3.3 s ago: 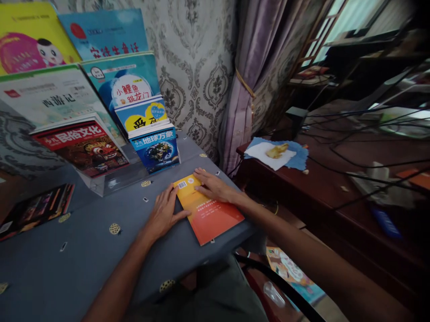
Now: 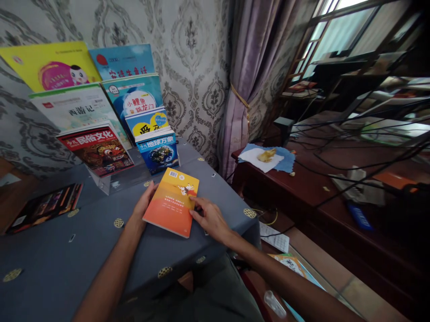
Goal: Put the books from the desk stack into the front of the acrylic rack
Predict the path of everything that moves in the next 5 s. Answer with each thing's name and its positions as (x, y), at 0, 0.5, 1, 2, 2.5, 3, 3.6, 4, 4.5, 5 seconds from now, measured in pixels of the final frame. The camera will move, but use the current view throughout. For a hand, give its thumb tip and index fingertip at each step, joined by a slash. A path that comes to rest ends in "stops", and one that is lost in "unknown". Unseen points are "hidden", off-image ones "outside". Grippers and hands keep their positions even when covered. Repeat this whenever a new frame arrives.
orange and yellow paperback book: (172, 202) (170, 197) (186, 199) (193, 202) (195, 198) stops
right hand: (192, 211)/(187, 198) (182, 196)/(180, 185) (192, 175)/(174, 185) (185, 183)/(184, 175) (171, 190)/(166, 185) (177, 210)/(169, 204) (195, 232)/(184, 225) (212, 222)/(207, 221) (205, 183)/(203, 183) (169, 192)/(167, 184)

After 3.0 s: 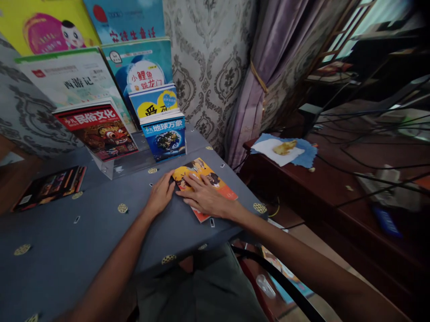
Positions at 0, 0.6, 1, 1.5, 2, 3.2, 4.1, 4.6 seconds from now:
left hand: (174, 182)/(177, 171) (180, 176)/(184, 169) (197, 170)/(200, 169) (189, 196)/(189, 195) (178, 183)/(180, 175) (211, 194)/(214, 182) (206, 193)/(211, 186) (187, 187)/(184, 176)
right hand: (183, 199)/(175, 193) (201, 223)/(189, 215) (220, 215)/(214, 213) (214, 174)/(211, 174) (175, 181)/(172, 172) (200, 159)/(194, 158) (201, 170)/(197, 161) (207, 180)/(202, 166)

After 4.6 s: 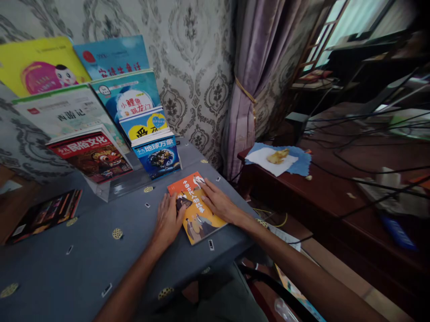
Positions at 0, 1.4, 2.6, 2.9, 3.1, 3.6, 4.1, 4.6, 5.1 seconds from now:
orange and yellow paperback book: (197, 207) (195, 199) (190, 189) (187, 193) (183, 209) (186, 211) (188, 210) stops
left hand: (182, 204)/(179, 192) (180, 199)/(180, 188) (184, 197)/(186, 190) (174, 189)/(176, 188) (170, 179)/(174, 179) (207, 196)/(202, 185) (215, 205)/(212, 199) (214, 206)/(212, 199) (213, 202)/(209, 196)
right hand: (202, 195)/(196, 181) (202, 188)/(203, 177) (215, 171)/(204, 174) (214, 163)/(207, 173) (208, 177)/(207, 184) (216, 183)/(215, 189) (233, 178)/(224, 192) (236, 182)/(224, 183) (239, 182)/(226, 179)

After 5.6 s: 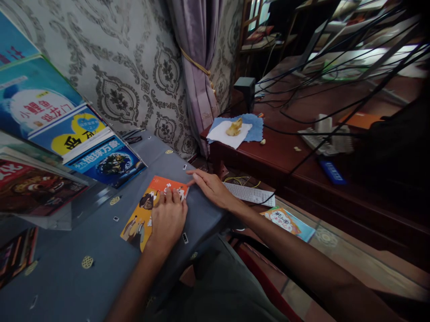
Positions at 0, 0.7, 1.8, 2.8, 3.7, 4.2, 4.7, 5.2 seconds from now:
orange and yellow paperback book: (156, 212) (153, 215) (151, 213) (151, 214) (153, 216) (155, 214) (156, 217) (145, 210)
left hand: (182, 199)/(176, 190) (159, 259)/(158, 225) (163, 240)/(166, 220) (164, 215)/(171, 201) (152, 197)/(153, 186) (135, 206)/(135, 195) (137, 207)/(139, 202) (116, 206)/(125, 194)
right hand: (193, 175)/(183, 174) (180, 190)/(174, 189) (173, 216)/(162, 218) (176, 248)/(170, 249) (168, 232)/(164, 232) (152, 205)/(152, 186) (153, 197)/(157, 180) unknown

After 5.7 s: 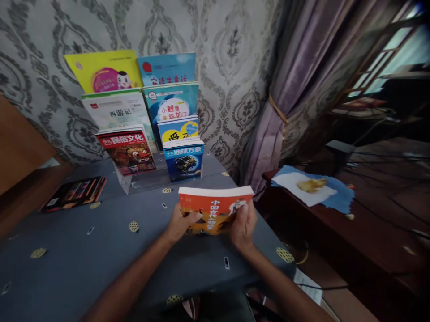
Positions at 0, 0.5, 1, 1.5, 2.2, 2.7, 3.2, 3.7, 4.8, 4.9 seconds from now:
orange and yellow paperback book: (214, 213) (216, 211) (216, 212) (221, 213) (198, 215) (173, 203) (149, 190) (128, 167) (136, 171) (137, 170)
left hand: (202, 211)/(204, 206) (200, 215)/(208, 210) (184, 212)/(199, 209) (179, 214)/(192, 221) (167, 209)/(183, 208) (145, 198)/(163, 199) (120, 185)/(139, 187) (98, 167)/(116, 166) (116, 169)/(117, 168) (116, 169)/(117, 169)
right hand: (240, 203)/(229, 202) (237, 207)/(228, 208) (238, 212)/(232, 210) (239, 218)/(234, 216) (217, 213)/(215, 213) (190, 201)/(188, 198) (164, 186)/(162, 181) (146, 166)/(142, 158) (153, 168)/(153, 161) (153, 168)/(152, 163)

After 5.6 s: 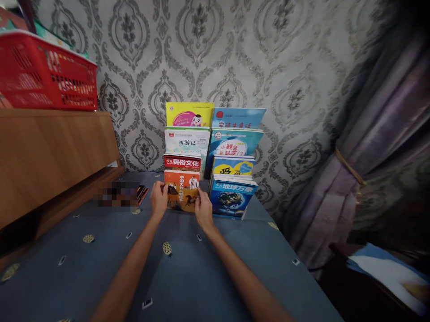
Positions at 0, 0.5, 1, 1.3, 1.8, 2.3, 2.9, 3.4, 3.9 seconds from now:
left hand: (166, 185)/(165, 188) (165, 186)/(165, 187) (165, 188)/(164, 182) (165, 189)/(165, 182) (165, 189)/(165, 182) (166, 189)/(165, 180) (166, 187)/(167, 178) (166, 187)/(166, 179) (163, 192)/(163, 184)

